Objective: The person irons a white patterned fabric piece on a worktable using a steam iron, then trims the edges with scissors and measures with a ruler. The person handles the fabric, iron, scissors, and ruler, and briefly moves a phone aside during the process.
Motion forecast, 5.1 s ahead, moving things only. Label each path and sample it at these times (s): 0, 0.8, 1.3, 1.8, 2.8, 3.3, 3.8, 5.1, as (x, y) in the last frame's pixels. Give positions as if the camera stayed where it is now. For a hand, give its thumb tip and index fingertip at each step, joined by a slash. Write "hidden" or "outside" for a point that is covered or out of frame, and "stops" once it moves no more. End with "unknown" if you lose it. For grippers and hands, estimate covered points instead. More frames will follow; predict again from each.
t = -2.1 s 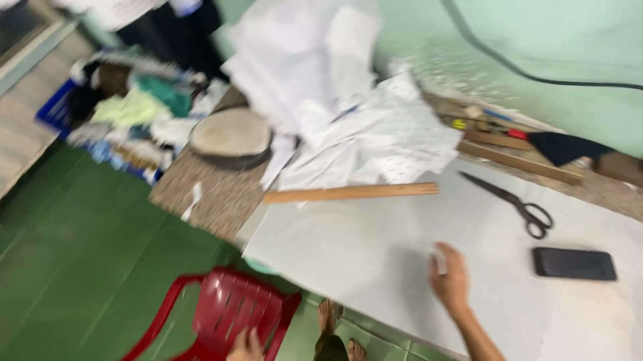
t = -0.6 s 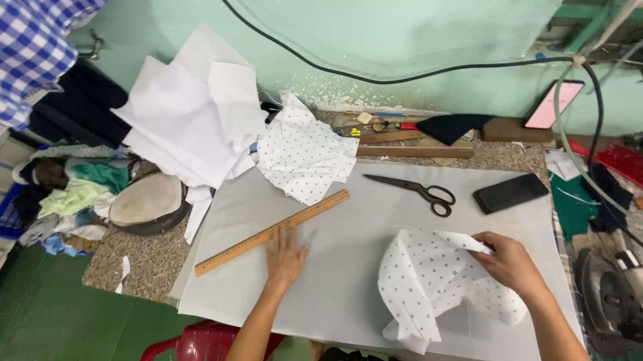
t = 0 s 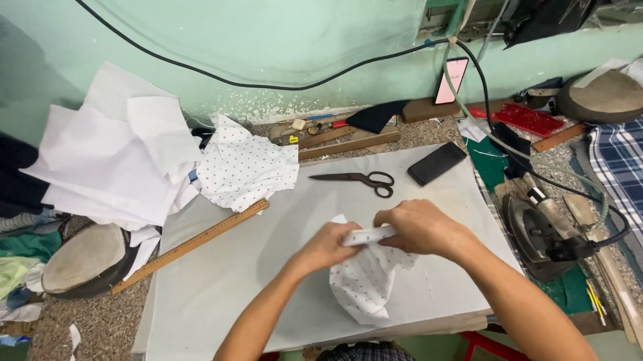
white dotted fabric sleeve piece: (367, 271) (331, 232) (328, 271) (334, 264) (329, 302) (342, 295) (338, 255) (335, 260)
left hand: (358, 249)/(361, 228) (250, 290)/(269, 275) (254, 343)/(272, 316) (281, 276)/(276, 263) (299, 350)/(297, 332) (263, 260)/(258, 263) (309, 312)/(298, 290) (309, 290)/(296, 269)
right hand: (390, 242)/(379, 229) (422, 254)/(407, 251) (387, 265)/(384, 254) (354, 213)/(356, 198) (416, 308)/(409, 296) (404, 248)/(409, 247) (409, 295)/(411, 269) (399, 296)/(397, 271)

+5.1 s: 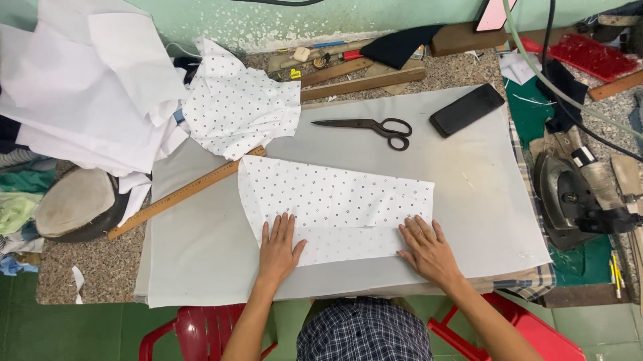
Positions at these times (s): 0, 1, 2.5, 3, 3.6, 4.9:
white dotted fabric sleeve piece: (334, 211) (329, 219) (329, 225) stops
left hand: (305, 240)/(293, 217) (300, 279)/(287, 268) (318, 272)/(306, 269) (318, 270)/(307, 271) (319, 268)/(304, 270) (313, 265)/(300, 265)
right hand: (398, 250)/(399, 224) (408, 277)/(414, 253) (385, 264)/(389, 260) (382, 262)/(384, 257) (383, 260)/(386, 251) (413, 240)/(406, 235)

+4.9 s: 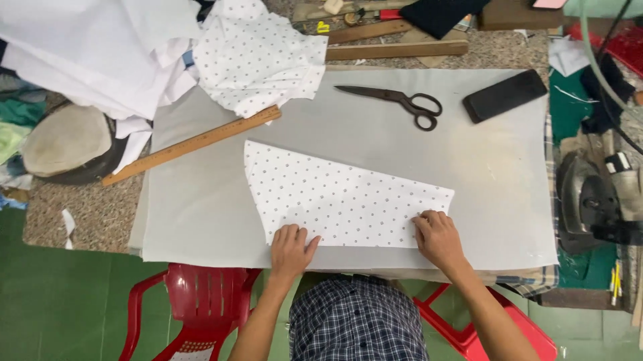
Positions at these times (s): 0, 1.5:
left hand: (318, 238)/(304, 237) (444, 175)/(442, 158)
right hand: (423, 226)/(417, 221) (597, 231)/outside

